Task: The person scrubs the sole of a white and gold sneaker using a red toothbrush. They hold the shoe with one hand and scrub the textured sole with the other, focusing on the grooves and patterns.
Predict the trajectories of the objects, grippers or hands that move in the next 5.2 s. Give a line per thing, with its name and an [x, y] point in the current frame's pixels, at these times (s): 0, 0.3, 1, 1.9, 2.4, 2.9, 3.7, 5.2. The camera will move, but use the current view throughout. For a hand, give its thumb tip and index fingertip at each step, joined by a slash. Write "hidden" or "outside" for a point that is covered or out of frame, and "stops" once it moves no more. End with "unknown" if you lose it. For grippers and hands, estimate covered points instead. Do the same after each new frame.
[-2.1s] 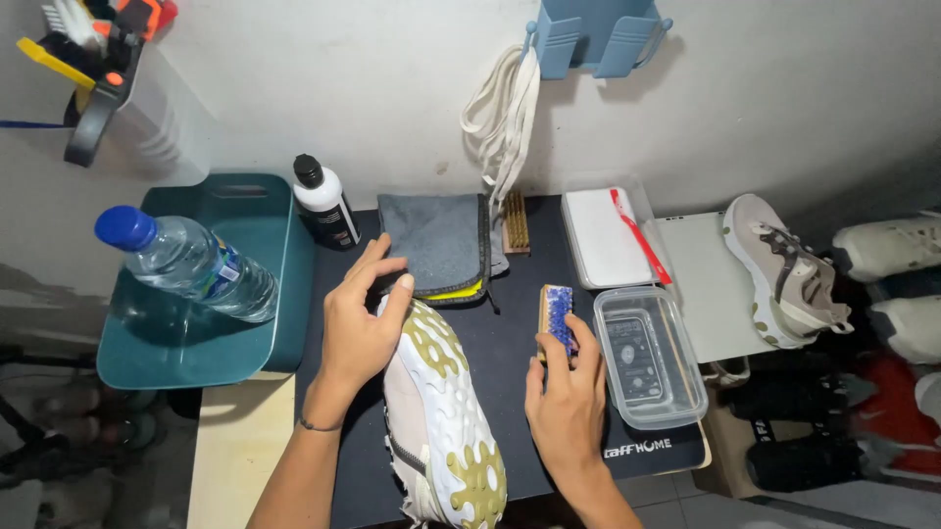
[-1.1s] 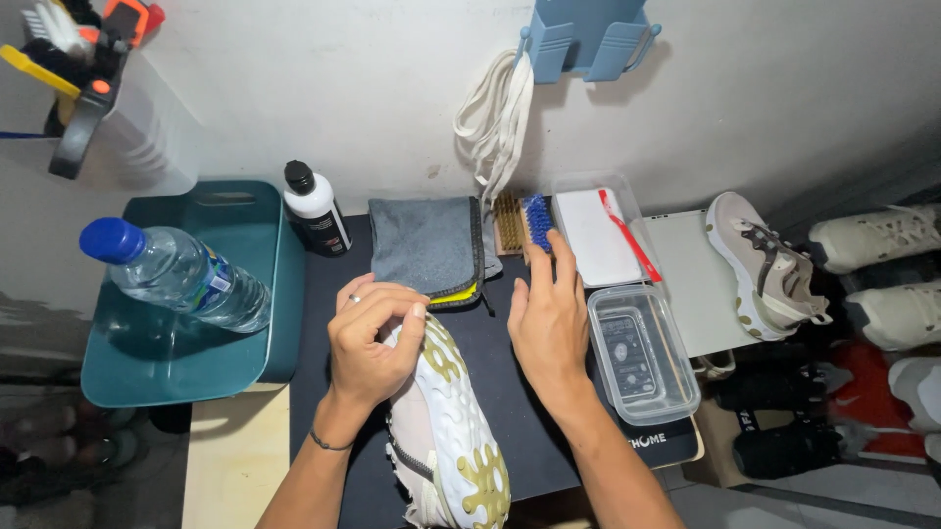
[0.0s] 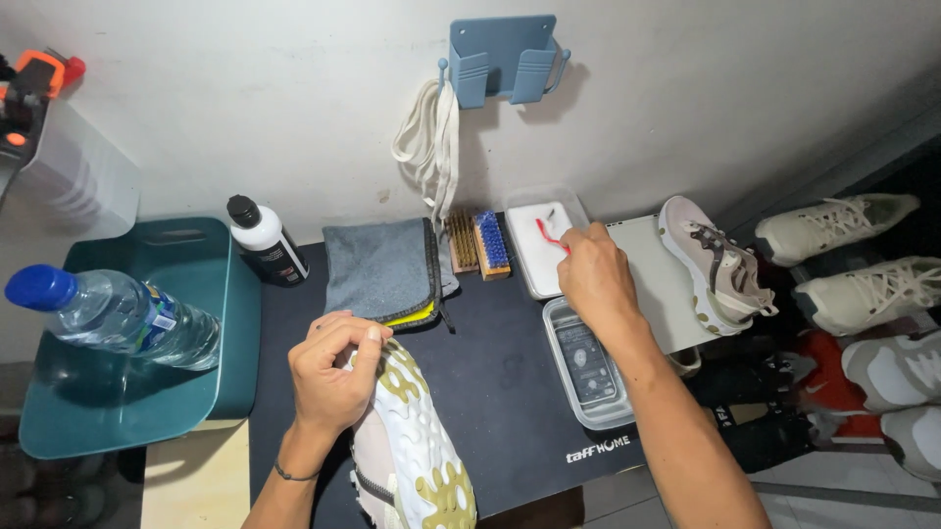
white and beige sneaker with gold sole: [412, 436] [411, 439] [408, 441] [406, 443] [404, 440] [403, 442] [398, 375] [394, 352]
red toothbrush: [560, 244] [555, 249] [555, 250] [570, 282] [573, 278] [573, 282] [568, 282] [530, 326]
left hand: [379, 324]/[384, 355] [377, 325]/[383, 354] [377, 324]/[382, 355] [364, 321]/[374, 332] [354, 313]/[352, 309] [335, 335]/[298, 330] [357, 296]/[370, 288] [291, 374]/[313, 322]
right hand: [576, 260]/[566, 250] [565, 258]/[554, 245] [567, 262]/[557, 248] [582, 310]/[573, 281] [586, 315]/[578, 279] [587, 324]/[581, 286] [592, 323]/[587, 307] [526, 340]/[507, 328]

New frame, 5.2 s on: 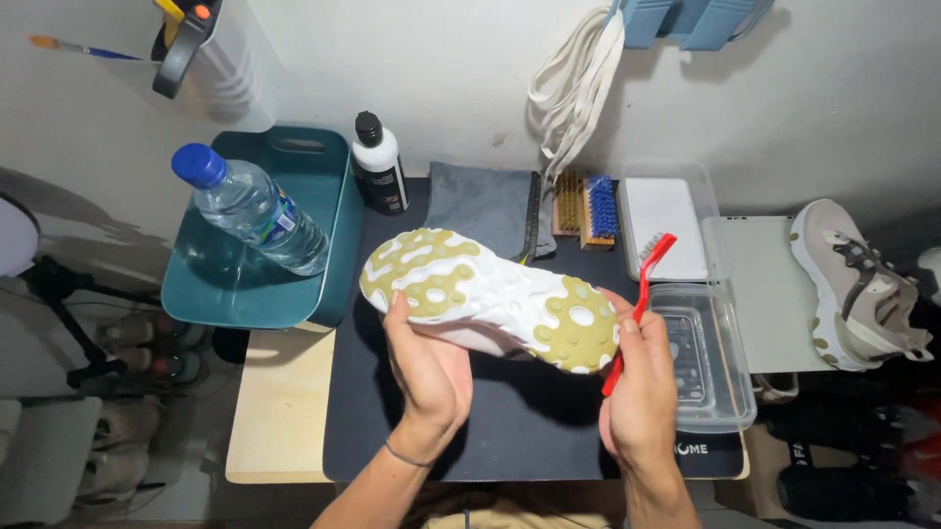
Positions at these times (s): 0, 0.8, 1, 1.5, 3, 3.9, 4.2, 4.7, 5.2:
white and beige sneaker with gold sole: [488, 300] [507, 376] [507, 374] [500, 383] [536, 384] [528, 382] [517, 385] stops
red toothbrush: [640, 306] [598, 213] [597, 217] [627, 240] [681, 353] [714, 356] [691, 329] [571, 280] [552, 258]
left hand: [392, 297]/[416, 253] [494, 315]/[496, 283] [510, 307]/[490, 283] [518, 325]/[503, 257] [513, 276]/[559, 277] [497, 272]/[541, 290] [479, 265]/[525, 286] [519, 352]/[517, 287] [483, 276]/[511, 305]
right hand: [628, 319]/[606, 302] [590, 232]/[577, 234] [587, 236]/[572, 235] [617, 267]/[608, 263] [702, 388]/[682, 354] [723, 376]/[717, 348] [711, 344]/[703, 332] [546, 267]/[576, 294] [521, 254]/[542, 269]

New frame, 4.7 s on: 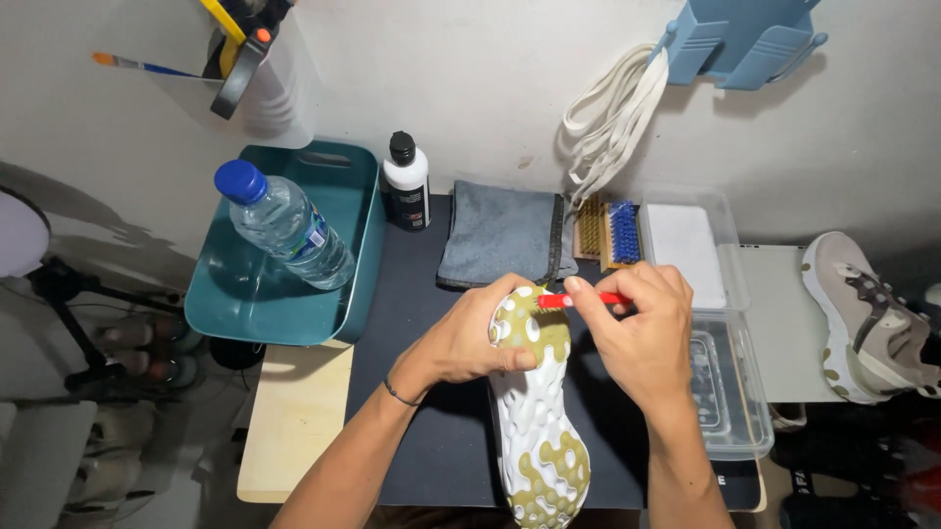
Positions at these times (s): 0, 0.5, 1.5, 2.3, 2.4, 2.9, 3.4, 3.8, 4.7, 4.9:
red toothbrush: [595, 298] [578, 275] [560, 279] [576, 272] [548, 304] [553, 298] [564, 287] [550, 301] stops
left hand: [544, 370]/[539, 302] [504, 289]/[530, 319] [509, 299]/[529, 316] [504, 304]/[507, 328] [521, 299]/[526, 316] [501, 292]/[514, 325] [503, 297]/[507, 324] [516, 305]/[512, 320] [501, 288]/[513, 319] [504, 284]/[514, 320]
right hand: [571, 284]/[600, 312] [546, 269]/[567, 286] [525, 277]/[549, 295] [541, 262]/[558, 285] [510, 302]/[535, 316] [513, 291]/[538, 310] [520, 277]/[548, 296] [505, 298]/[533, 315] [513, 290]/[539, 309] [508, 297]/[533, 316]

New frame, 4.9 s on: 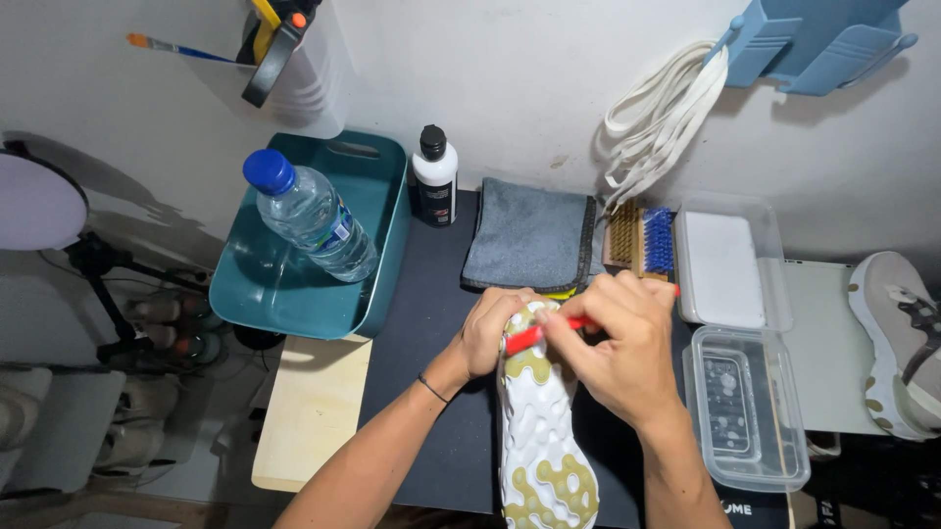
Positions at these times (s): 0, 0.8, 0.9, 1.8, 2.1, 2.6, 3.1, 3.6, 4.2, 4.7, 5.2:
red toothbrush: [582, 320] [612, 303] [591, 316] [592, 314] [599, 312] [607, 313] [604, 311] [621, 310] [605, 295] [581, 321] [583, 341]
left hand: [534, 293]/[540, 331] [526, 302]/[534, 331] [530, 296]/[540, 330] [526, 289]/[558, 316] [529, 289]/[562, 311] [522, 291]/[555, 310] [528, 295]/[540, 328] [525, 293]/[543, 331] [515, 301]/[523, 332] [532, 302]/[535, 329] [519, 302]/[553, 311]
right hand: [539, 309]/[564, 330] [565, 286]/[589, 313] [548, 300]/[573, 326] [546, 299]/[570, 321] [554, 297]/[579, 321] [566, 293]/[584, 318] [559, 291]/[580, 314] [585, 290]/[600, 315] [565, 279]/[588, 309] [531, 311]/[562, 331] [542, 328]/[565, 355]

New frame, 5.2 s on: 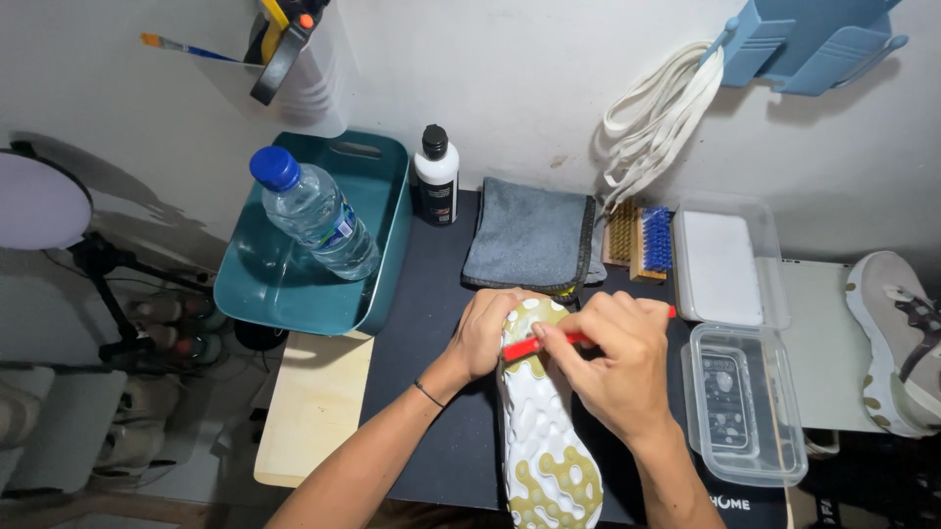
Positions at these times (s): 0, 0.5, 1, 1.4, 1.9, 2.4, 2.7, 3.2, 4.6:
red toothbrush: [581, 335] [591, 334] [592, 332] [597, 314] [609, 299] [602, 293] [584, 311] [600, 326] [589, 319]
left hand: [518, 299]/[552, 308] [520, 290]/[540, 323] [523, 289]/[539, 326] [525, 288]/[540, 329] [521, 297]/[537, 328] [515, 299]/[519, 331] [518, 296]/[525, 333] [525, 291]/[544, 329] [528, 286]/[534, 326]
right hand: [540, 322]/[563, 349] [548, 319]/[571, 342] [547, 315]/[568, 339] [555, 298]/[574, 323] [566, 281]/[590, 310] [560, 276]/[584, 306] [539, 298]/[568, 324] [555, 309]/[580, 336] [551, 303]/[573, 327]

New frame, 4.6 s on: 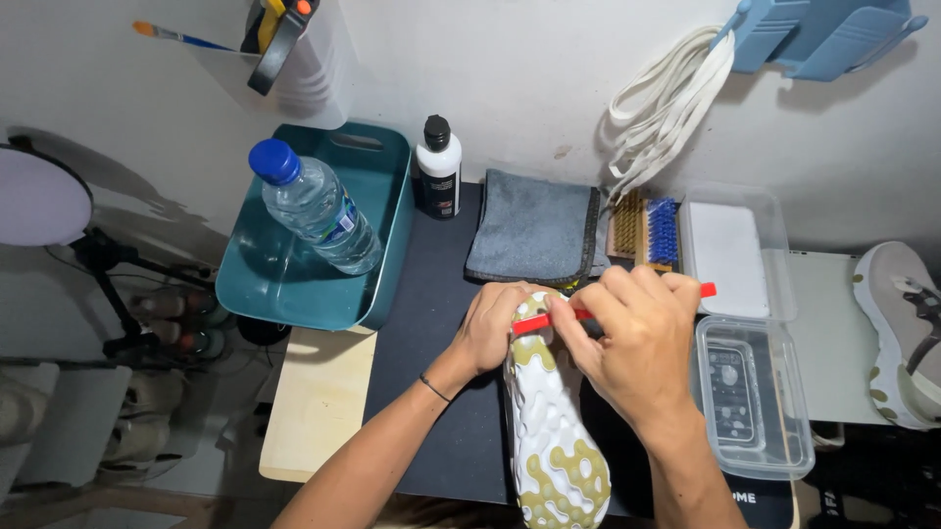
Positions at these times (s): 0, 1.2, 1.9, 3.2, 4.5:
red toothbrush: [594, 312] [604, 327] [594, 309] [599, 335] [594, 307]
left hand: [532, 279]/[538, 319] [528, 289]/[546, 323] [529, 287]/[540, 327] [522, 288]/[559, 308] [528, 286]/[538, 328]
right hand: [555, 296]/[578, 320] [561, 308]/[585, 333] [545, 295]/[576, 318] [556, 317]/[578, 346] [550, 295]/[574, 319]

